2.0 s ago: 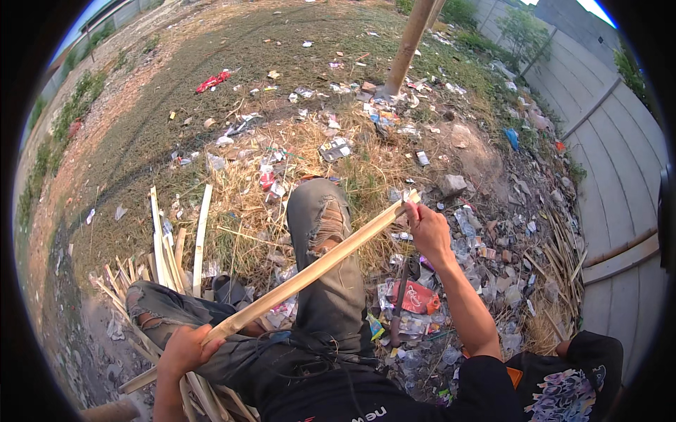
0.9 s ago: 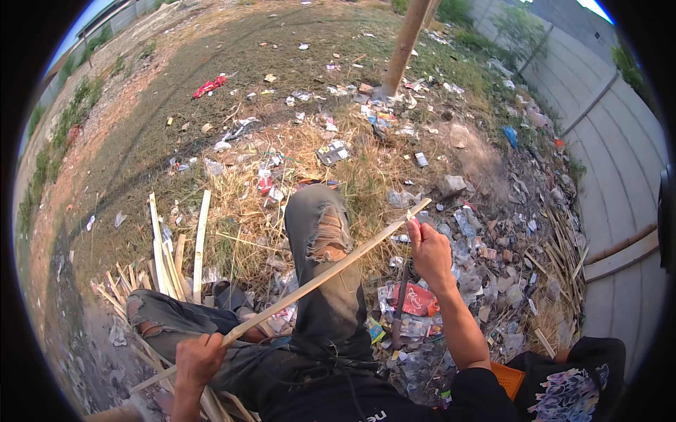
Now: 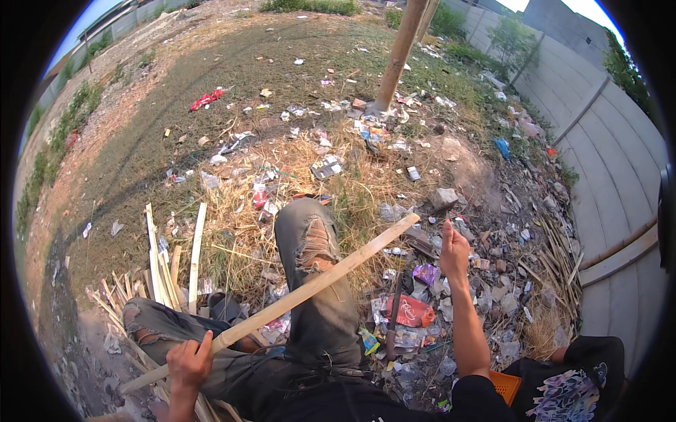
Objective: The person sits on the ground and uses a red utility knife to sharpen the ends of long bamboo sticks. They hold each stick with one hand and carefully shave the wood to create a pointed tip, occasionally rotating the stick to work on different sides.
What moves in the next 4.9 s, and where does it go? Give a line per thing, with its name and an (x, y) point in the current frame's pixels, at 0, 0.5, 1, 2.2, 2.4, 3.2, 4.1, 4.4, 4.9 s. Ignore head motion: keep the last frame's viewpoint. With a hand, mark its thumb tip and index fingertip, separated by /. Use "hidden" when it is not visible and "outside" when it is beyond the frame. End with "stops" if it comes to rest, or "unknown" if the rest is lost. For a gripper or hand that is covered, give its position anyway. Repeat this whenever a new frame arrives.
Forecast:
long bamboo strip: (283, 306) (275, 309) (274, 306) (180, 257) (182, 249) (208, 229) (211, 229) (218, 231) (243, 273)
red utility knife: (449, 225) (433, 222) (404, 228) (263, 173) (211, 155) (215, 181) (225, 163) (237, 157) (291, 126)
left hand: (210, 349)/(208, 333) (212, 353)/(209, 336) (213, 350)/(206, 336) (195, 300)/(192, 298) (191, 263)/(191, 253) (212, 255)/(209, 241) (210, 260)/(216, 239) (221, 272)/(219, 249) (236, 349)/(235, 324)
right hand: (437, 226)/(436, 244) (426, 226)/(423, 244) (396, 235)/(403, 250) (262, 176)/(261, 188) (207, 154)/(225, 168) (210, 182)/(230, 187) (208, 175)/(228, 184) (221, 169)/(238, 181) (268, 123)/(277, 138)

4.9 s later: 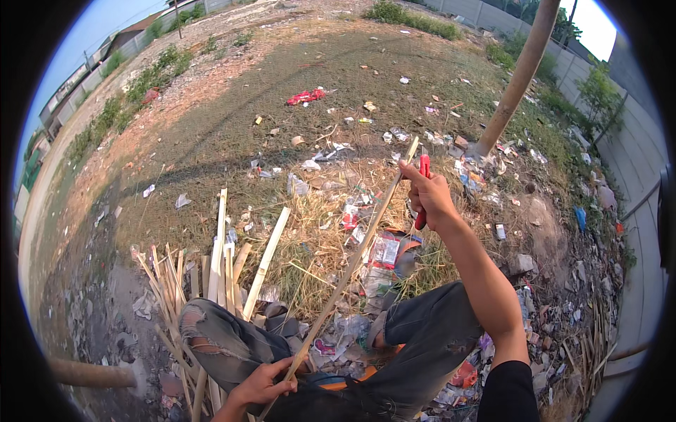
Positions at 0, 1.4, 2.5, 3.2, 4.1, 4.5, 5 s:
long bamboo strip: (326, 310) (326, 303) (306, 299) (319, 338) (325, 341) (311, 342) (310, 346)
red utility knife: (425, 174) (387, 211) (351, 233) (460, 160) (435, 274) (399, 284) (395, 270)
left hand: (296, 382)/(300, 356) (316, 358)/(312, 328) (298, 357)/(292, 331) (284, 397)/(282, 373) (286, 389)/(284, 372) (275, 390)/(273, 375) (278, 387)/(276, 371)
right hand: (401, 163)/(406, 183) (373, 216)/(381, 228) (344, 249)/(358, 255) (454, 154)/(449, 180) (427, 275)/(413, 269) (397, 287)/(399, 291) (383, 281)/(390, 294)

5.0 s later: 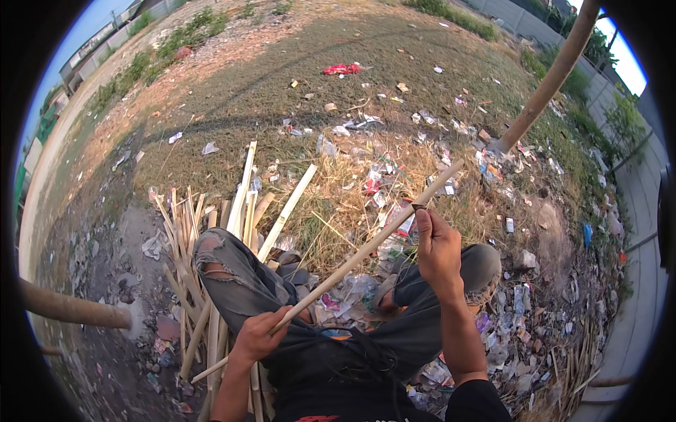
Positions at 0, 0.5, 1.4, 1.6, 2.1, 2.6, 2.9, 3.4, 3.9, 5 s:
long bamboo strip: (326, 285) (338, 254) (354, 270) (356, 263) (349, 260) (356, 261) (352, 262) (333, 271) (324, 277) (322, 289)
red utility knife: (421, 212) (363, 253) (412, 220) (371, 260) (372, 245) (378, 249) (383, 244) (337, 289) (361, 251) (439, 193)
left hand: (287, 323)/(289, 307) (310, 304)/(308, 290) (320, 315)/(320, 294) (322, 314)/(322, 290) (325, 304)/(325, 278) (325, 310)/(324, 285) (325, 314)/(324, 290) (320, 303)/(315, 279) (310, 311)/(309, 286) (298, 323)/(301, 298)
right hand: (411, 219)/(414, 236) (367, 247)/(378, 253) (403, 224)/(413, 236) (376, 253)/(387, 264) (358, 255)/(369, 263) (357, 255)/(369, 248) (358, 247)/(364, 257) (331, 293)/(351, 286) (351, 261)/(371, 260) (429, 194)/(439, 210)

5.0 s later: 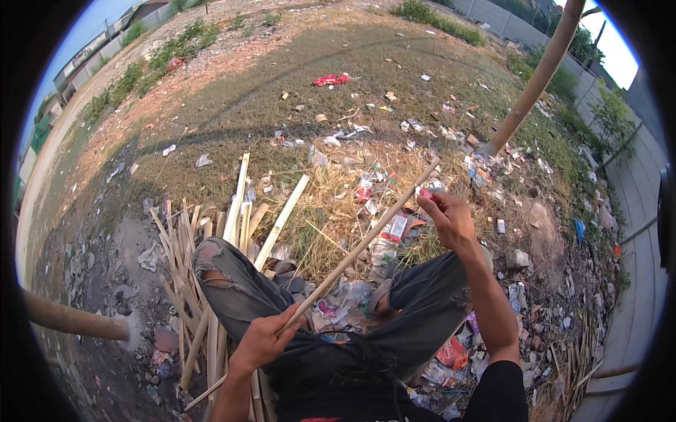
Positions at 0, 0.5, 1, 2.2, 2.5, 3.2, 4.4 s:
long bamboo strip: (318, 293) (325, 289) (330, 290) (323, 279) (328, 285) (329, 280) (320, 281)
red utility knife: (427, 196) (490, 176) (436, 198) (477, 180) (458, 195) (380, 249) (405, 220)
left hand: (297, 327)/(298, 303) (290, 336)/(292, 314) (294, 335)/(297, 312) (277, 327)/(280, 305) (285, 328)/(287, 307) (306, 323)/(302, 295) (283, 327)/(284, 303)
right hand: (417, 198)/(427, 212) (486, 171)/(475, 188) (427, 203)/(432, 218) (476, 179)/(459, 187) (443, 187)/(424, 192) (370, 260)/(386, 263) (406, 218)/(421, 223)

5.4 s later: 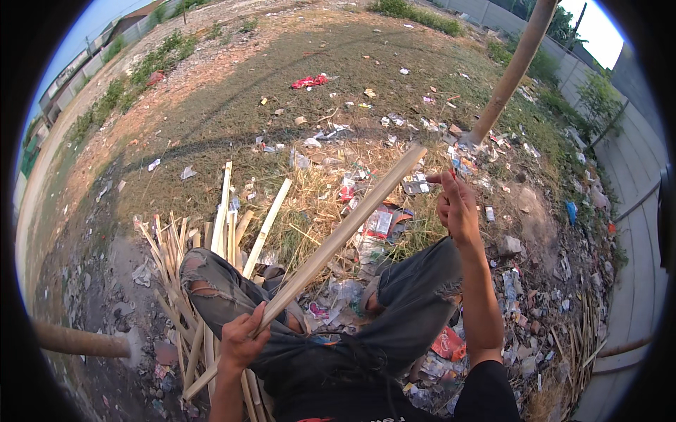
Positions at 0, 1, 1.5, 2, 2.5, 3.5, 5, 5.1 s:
long bamboo strip: (303, 277) (348, 273) (98, 343) (120, 276) (286, 295) (324, 264) (287, 257) (289, 261)
red utility knife: (452, 175) (479, 183) (420, 225) (386, 249) (360, 248) (370, 237) (355, 194) (327, 229)
left hand: (268, 328)/(264, 303) (262, 348)/(249, 327) (73, 348)/(84, 335) (121, 329)/(117, 300) (286, 288)/(307, 266) (308, 303)/(304, 280) (285, 297)/(285, 283) (286, 297)/(280, 277)
right hand: (447, 171)/(433, 187) (466, 168)/(454, 183) (397, 225)/(390, 230) (358, 255)/(355, 256) (340, 237)/(342, 245) (360, 249)/(370, 249) (358, 204)/(368, 207) (333, 232)/(343, 234)

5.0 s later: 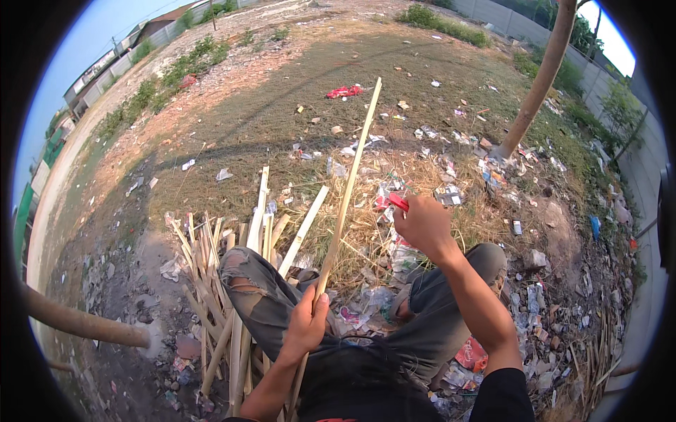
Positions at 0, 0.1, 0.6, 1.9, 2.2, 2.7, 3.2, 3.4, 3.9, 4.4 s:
long bamboo strip: (331, 258) (332, 262) (339, 278) (359, 270) (351, 277) (351, 285) (352, 284) (348, 287) (351, 284) (359, 290)
red utility knife: (398, 202) (371, 233) (380, 188) (443, 214) (423, 226) (395, 250) (409, 217) (370, 275) (367, 284) (365, 297)
left hand: (326, 296)/(326, 283) (327, 296)/(321, 277) (336, 314)/(327, 290) (325, 313)/(324, 293) (328, 314)/(326, 293) (329, 317)/(327, 295) (338, 312)/(334, 292) (340, 308)/(336, 289) (344, 306)/(344, 284) (347, 312)/(346, 291)
right hand: (401, 211)/(409, 214) (377, 237)/(386, 239) (391, 197)/(392, 202) (423, 211)/(417, 210) (417, 229)/(416, 232) (392, 252)/(402, 259) (402, 220)/(403, 234) (366, 276)/(380, 280) (358, 286)/(368, 292) (355, 303)/(379, 318)

